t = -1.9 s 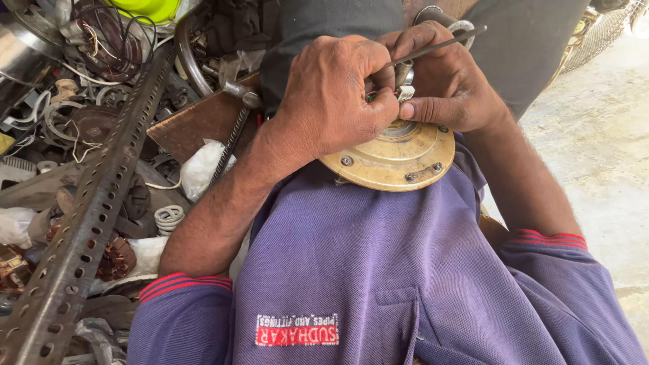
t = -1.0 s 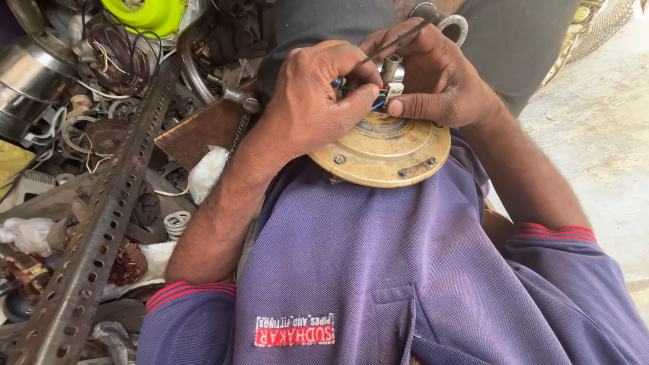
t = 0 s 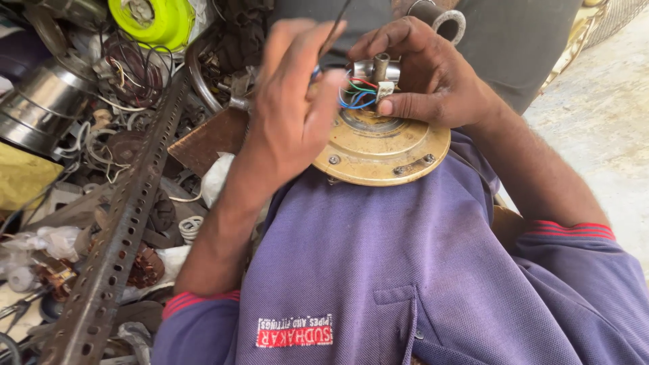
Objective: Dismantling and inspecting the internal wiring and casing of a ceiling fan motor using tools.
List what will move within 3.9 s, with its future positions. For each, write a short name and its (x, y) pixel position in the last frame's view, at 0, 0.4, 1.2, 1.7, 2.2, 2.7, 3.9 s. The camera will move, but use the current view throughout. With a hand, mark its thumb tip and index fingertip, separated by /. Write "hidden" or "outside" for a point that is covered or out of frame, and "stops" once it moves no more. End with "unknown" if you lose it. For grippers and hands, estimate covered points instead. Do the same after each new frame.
round golden ceiling fan motor: (374, 132) (371, 127) (369, 125) (371, 127) (375, 132) (368, 134) (360, 135)
blue-handled screwdriver: (327, 43) (335, 121) (341, 130) (348, 119) (383, 55) (368, 55) (376, 57)
left hand: (331, 78)/(333, 35) (318, 155)/(325, 126) (341, 161)/(325, 136) (350, 145)/(333, 112) (370, 81)/(364, 74) (354, 85)/(353, 78) (355, 83)/(351, 83)
right hand: (382, 111)/(380, 59) (370, 109)/(376, 51) (367, 109)/(375, 51) (371, 110)/(379, 57) (383, 112)/(383, 43) (376, 99)/(387, 65) (374, 110)/(370, 49)

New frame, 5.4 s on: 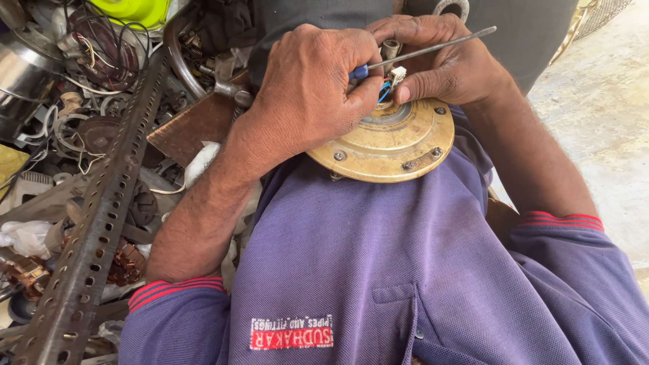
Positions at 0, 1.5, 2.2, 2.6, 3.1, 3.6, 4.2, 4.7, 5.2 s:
blue-handled screwdriver: (408, 56) (404, 45) (392, 41) (383, 37) (379, 38) (372, 38) (375, 40) (397, 49) (401, 49)
left hand: (374, 74)/(368, 77) (379, 68)/(370, 70) (382, 68)/(375, 68) (375, 64)/(371, 66) (369, 66)/(364, 67) (364, 72)/(362, 71) (369, 67)/(363, 63) (373, 74)/(364, 71) (376, 76)/(365, 75)
right hand: (399, 99)/(372, 47) (395, 97)/(372, 45) (396, 94)/(377, 47) (398, 94)/(382, 30) (382, 90)/(392, 60) (377, 89)/(386, 67) (384, 87)/(385, 42) (403, 94)/(386, 50) (399, 95)/(385, 43)

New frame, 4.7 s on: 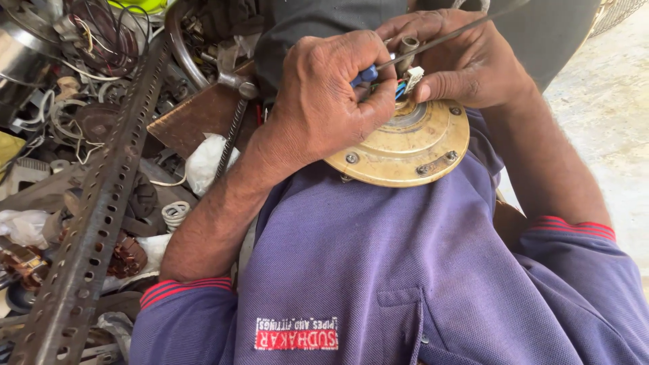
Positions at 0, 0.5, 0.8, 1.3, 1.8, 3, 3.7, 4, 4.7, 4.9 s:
round golden ceiling fan motor: (391, 133) (393, 135) (393, 135) (389, 134) (403, 133) (408, 123) stops
blue-handled screwdriver: (418, 52) (422, 51) (423, 50) (427, 51) (432, 83) (366, 128) (373, 121) (367, 126) (360, 116) (363, 118)
left hand: (391, 77)/(381, 74) (393, 78)/(382, 77) (395, 77)/(384, 78) (396, 76)/(384, 78) (400, 84)/(395, 77) (352, 155)/(344, 133) (343, 156)/(359, 128) (366, 157)/(350, 127) (331, 144)/(348, 125) (334, 145)/(350, 126)
right hand: (420, 98)/(405, 52) (417, 99)/(404, 45) (418, 98)/(405, 47) (408, 101)/(397, 53) (412, 114)/(371, 73) (418, 111)/(379, 73) stops

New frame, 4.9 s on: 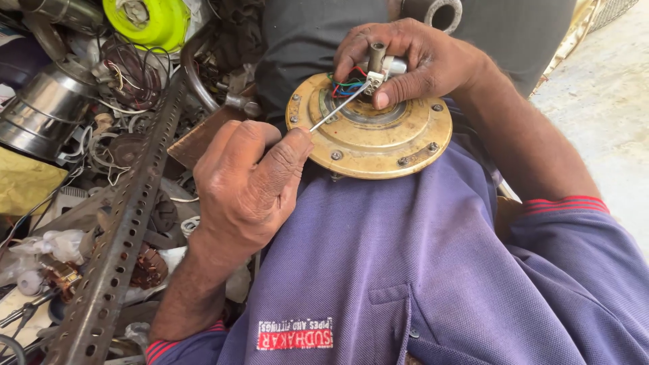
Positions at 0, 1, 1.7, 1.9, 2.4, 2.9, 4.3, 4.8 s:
round golden ceiling fan motor: (369, 123) (366, 124) (366, 123) (365, 125) (364, 127) (357, 130) stops
blue-handled screwdriver: (320, 123) (322, 115) (321, 117) (313, 128) (311, 121) (292, 128) (306, 129) (310, 129)
left hand: (301, 149)/(306, 130) (301, 128)/(304, 117) (308, 148)/(309, 119) (301, 151)/(303, 119) (300, 150)/(299, 122) (278, 154)/(268, 123) (284, 175)/(296, 138) (312, 158)/(299, 134)

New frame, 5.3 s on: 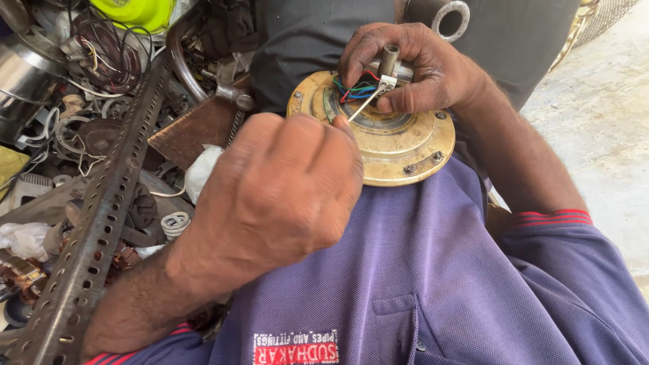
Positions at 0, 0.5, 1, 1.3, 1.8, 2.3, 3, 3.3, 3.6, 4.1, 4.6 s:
blue-handled screwdriver: (351, 120) (340, 124) (333, 134) (333, 133) (349, 118) (321, 134) (334, 135) (334, 138) (332, 139) (356, 130) (333, 143)
left hand: (335, 150)/(329, 139) (324, 156)/(324, 126) (336, 158)/(317, 138) (338, 159)/(320, 137) (324, 148)/(321, 134) (313, 167)/(302, 138) (330, 166)/(320, 141) (330, 163)/(324, 140) (328, 163)/(323, 140) (329, 165)/(324, 159) (302, 178)/(311, 143)

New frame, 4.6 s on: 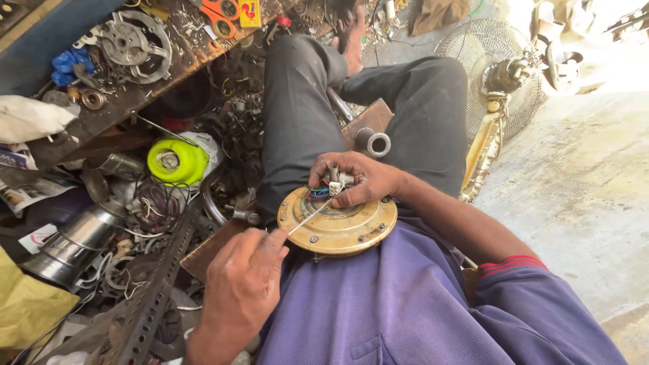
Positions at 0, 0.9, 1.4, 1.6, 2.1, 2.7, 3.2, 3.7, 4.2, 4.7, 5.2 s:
round golden ceiling fan motor: (338, 218) (338, 217) (338, 218) (337, 218) (336, 217) (332, 208) (331, 210) (333, 216) (335, 222) (333, 217) (312, 225)
blue-handled screwdriver: (297, 226) (298, 231) (297, 231) (297, 233) (295, 229) (291, 221) (289, 221) (302, 220) (282, 222) (339, 198) (325, 203)
left hand: (281, 253)/(282, 228) (290, 254)/(282, 234) (291, 254)/(284, 235) (292, 254)/(285, 234) (290, 252)/(282, 234) (288, 235)/(275, 224) (287, 234)/(275, 225) (291, 253)/(297, 233) (275, 234)/(267, 219) (333, 213)/(329, 204) (315, 220)/(310, 213)
right hand: (332, 208)/(314, 188) (333, 208)/(313, 186) (333, 208)/(313, 188) (333, 209)/(313, 187) (332, 208)/(313, 187) (326, 172)/(311, 179) (325, 175)/(311, 180) (322, 179)/(310, 184) (317, 185)/(304, 178) (295, 177)/(291, 181) (274, 184)/(273, 168)

